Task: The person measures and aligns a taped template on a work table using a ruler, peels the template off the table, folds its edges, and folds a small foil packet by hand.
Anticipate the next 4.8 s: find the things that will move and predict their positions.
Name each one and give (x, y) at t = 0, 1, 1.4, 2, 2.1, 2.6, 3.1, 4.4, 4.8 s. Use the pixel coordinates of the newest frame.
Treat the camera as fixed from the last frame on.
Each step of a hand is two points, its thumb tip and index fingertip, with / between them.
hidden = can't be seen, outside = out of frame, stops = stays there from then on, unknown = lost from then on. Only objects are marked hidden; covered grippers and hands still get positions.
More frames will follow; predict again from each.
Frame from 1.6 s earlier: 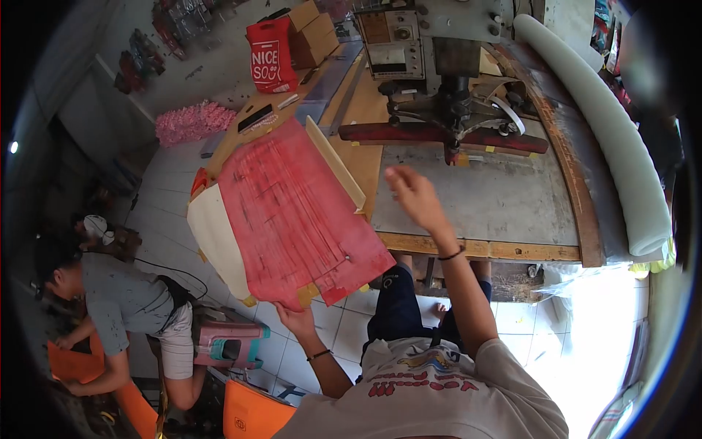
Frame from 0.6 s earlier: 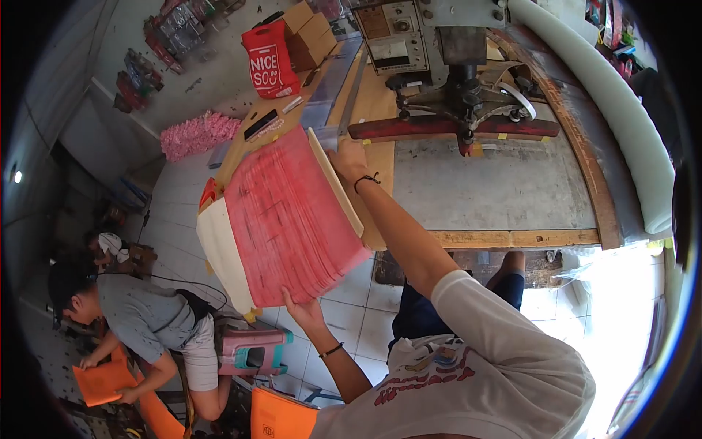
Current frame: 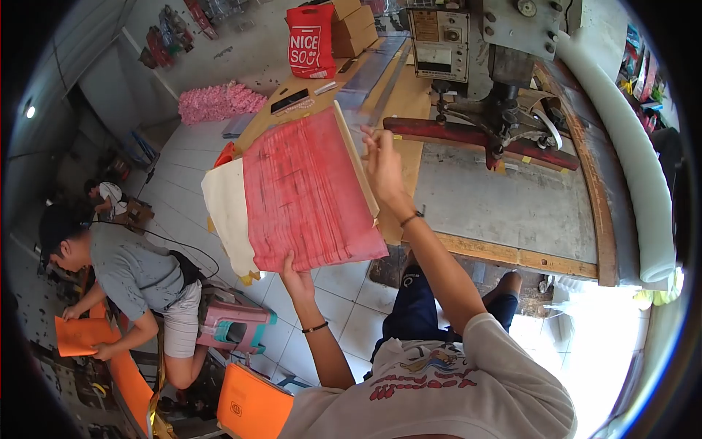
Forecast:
clear plastic sheet: (362, 127) (633, 259) (624, 282) (552, 292) (538, 292) (509, 219) (511, 222) (506, 208) (506, 205)
left hand: (290, 252)/(286, 241) (293, 258)/(302, 239) (306, 271)/(308, 252) (343, 286)/(348, 283) (370, 289)/(371, 287) (481, 230)/(479, 199) (483, 221)/(481, 192) (495, 216)/(490, 186) (494, 217)/(490, 185)
right hand: (368, 142)/(371, 142) (665, 250)/(665, 226) unknown

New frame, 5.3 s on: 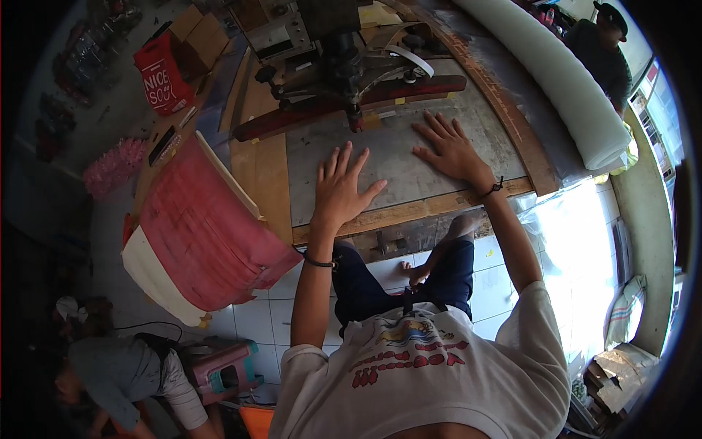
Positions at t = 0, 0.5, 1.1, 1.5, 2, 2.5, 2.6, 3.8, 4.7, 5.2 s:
clear plastic sheet: (397, 162) (414, 177) (408, 178) (391, 185) (422, 180) (422, 180) (422, 180) (422, 180) (447, 178) (422, 188)
long steel ruler: (240, 92) (240, 92) (240, 92) (240, 92) (240, 92) (224, 77) (224, 71) (482, 165) (523, 133) (458, 120)
left hand: (381, 185)/(364, 152) (391, 181)/(379, 156) (393, 218)/(388, 196) (369, 236)/(356, 205) (367, 203)/(362, 191) (370, 205)/(365, 186) (370, 204)/(365, 183) (409, 183)/(393, 172) (409, 163)/(395, 153) (345, 176)/(353, 169)
right hand: (418, 152)/(419, 126) (463, 199)/(463, 195) (452, 184)/(455, 161) (320, 182)/(312, 168) (235, 123)/(243, 119) (200, 103)/(210, 101) (199, 98)/(211, 94) (497, 244)/(509, 248) (507, 201)/(513, 210) (500, 182)/(511, 174)

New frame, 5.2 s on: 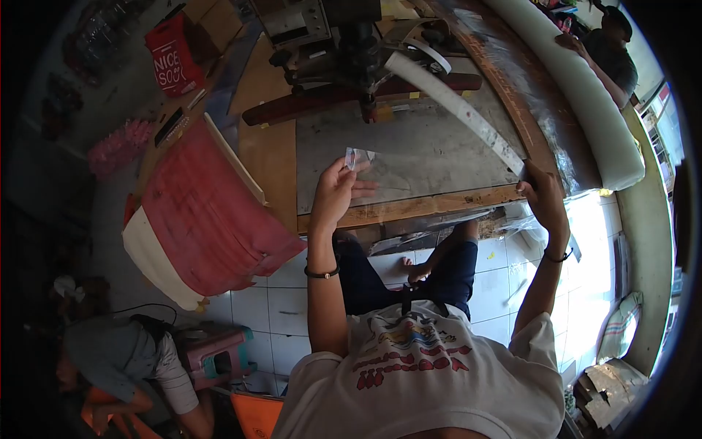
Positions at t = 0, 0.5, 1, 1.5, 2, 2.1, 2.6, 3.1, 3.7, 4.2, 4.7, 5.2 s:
clear plastic sheet: (430, 184) (407, 196) (401, 204) (398, 203) (400, 202) (399, 201) (400, 201) (411, 200) stops
long steel ruler: (472, 119) (452, 169) (458, 171) (471, 172) (473, 171) (471, 172) (470, 175) (465, 179) (461, 174) (474, 173) (484, 175) (488, 179)
left hand: (355, 167)/(363, 160) (333, 166)/(340, 173) (330, 165)/(336, 174) (330, 165)/(336, 172) (328, 162)/(336, 171) (328, 162)/(336, 172) (329, 163)/(336, 172) (326, 163)/(335, 172) (326, 167)/(333, 173) (324, 165)/(330, 170) stops
right hand: (511, 184)/(522, 177) (468, 186)/(462, 161) (470, 183)/(473, 163) (482, 182)/(483, 174) (483, 179)/(485, 181) (483, 179)/(485, 182) (484, 179)/(486, 182) (489, 180)/(490, 180) (494, 177)/(492, 172) (491, 179)/(493, 177) (496, 182)/(497, 180) (498, 182)/(498, 180)

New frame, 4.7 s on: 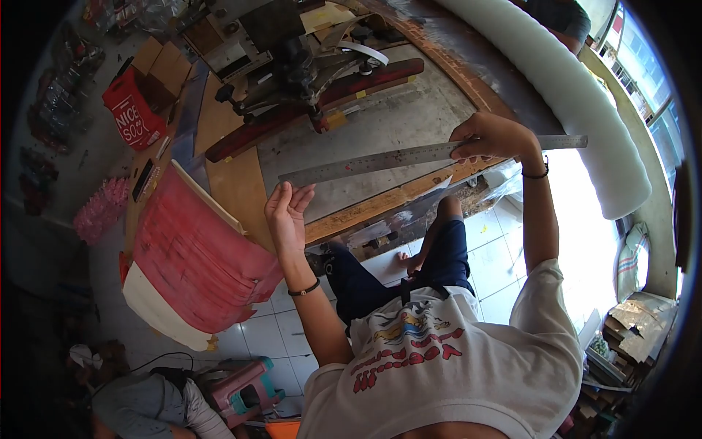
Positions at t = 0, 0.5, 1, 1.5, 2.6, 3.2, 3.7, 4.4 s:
clear plastic sheet: (378, 200) (380, 198) (408, 220) (416, 212) (360, 224) (326, 251) (308, 268) (291, 269)
long steel ruler: (432, 153) (434, 153) (449, 160) (481, 191) (341, 140) (314, 157) (343, 186) (320, 217)
left hand: (284, 184)/(291, 185) (284, 185)/(291, 187) (409, 205)/(387, 166) (341, 214)/(323, 211) (272, 194)/(294, 181) (228, 232)/(240, 213) (203, 266)/(211, 237) (193, 272)/(202, 261)
right hand: (456, 156)/(458, 153) (457, 156)/(458, 154) (456, 166)/(451, 154) (526, 199)/(530, 179) (411, 177)/(409, 156) (392, 166)/(412, 147) (388, 180)/(404, 170) (375, 212)/(356, 163)

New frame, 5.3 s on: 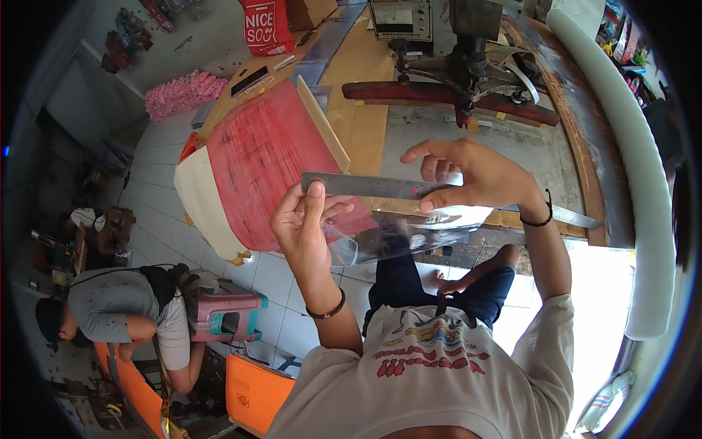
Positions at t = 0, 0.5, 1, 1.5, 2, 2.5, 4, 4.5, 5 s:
clear plastic sheet: (400, 230) (418, 237) (434, 236) (440, 232) (468, 250) (516, 260) (497, 181) (488, 181) (403, 147)
long steel ruler: (452, 194) (460, 197) (482, 204) (491, 217) (537, 133) (633, 133) (586, 166) (585, 149) (585, 149)
left hand: (312, 181)/(324, 182) (300, 182)/(310, 182) (295, 181)/(302, 179) (340, 194)/(340, 189) (475, 219)/(471, 208) (495, 250)/(495, 231) (477, 192)/(464, 161) (472, 184)/(465, 164) (341, 177)/(346, 164)
right hand: (425, 212)/(415, 169) (498, 214)/(501, 202) (514, 220)/(512, 211) (531, 229)/(529, 228) (572, 265)/(587, 259) (569, 247)/(576, 248) (569, 137)/(573, 130) (504, 196)/(505, 180) (493, 201)/(506, 170)

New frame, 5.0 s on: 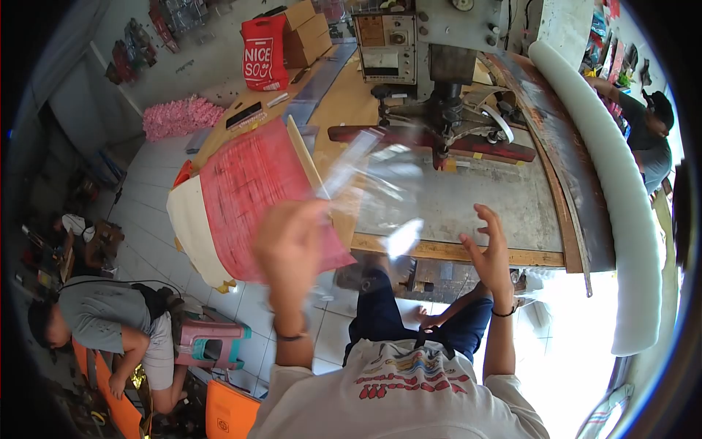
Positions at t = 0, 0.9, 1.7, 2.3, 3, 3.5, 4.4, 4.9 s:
clear plastic sheet: (371, 192) (249, 144) (244, 170) stops
small shiny foil packet: (278, 100) (278, 100) (280, 101) (280, 106) (263, 17) (482, 74) (499, 73) (491, 69)
left hand: (318, 217)/(322, 206) (262, 115)/(258, 113) (275, 105)/(273, 102) (279, 108)/(279, 108) outside (513, 89)/(500, 81) (492, 53)/(493, 54) (482, 54)/(480, 49)
right hand: (464, 238)/(476, 208) (453, 221)/(455, 216) (449, 216)/(453, 215) (452, 217)/(456, 217) (451, 219)/(455, 219) (498, 110)/(508, 61) (518, 70)/(504, 68) (507, 68)/(495, 65)

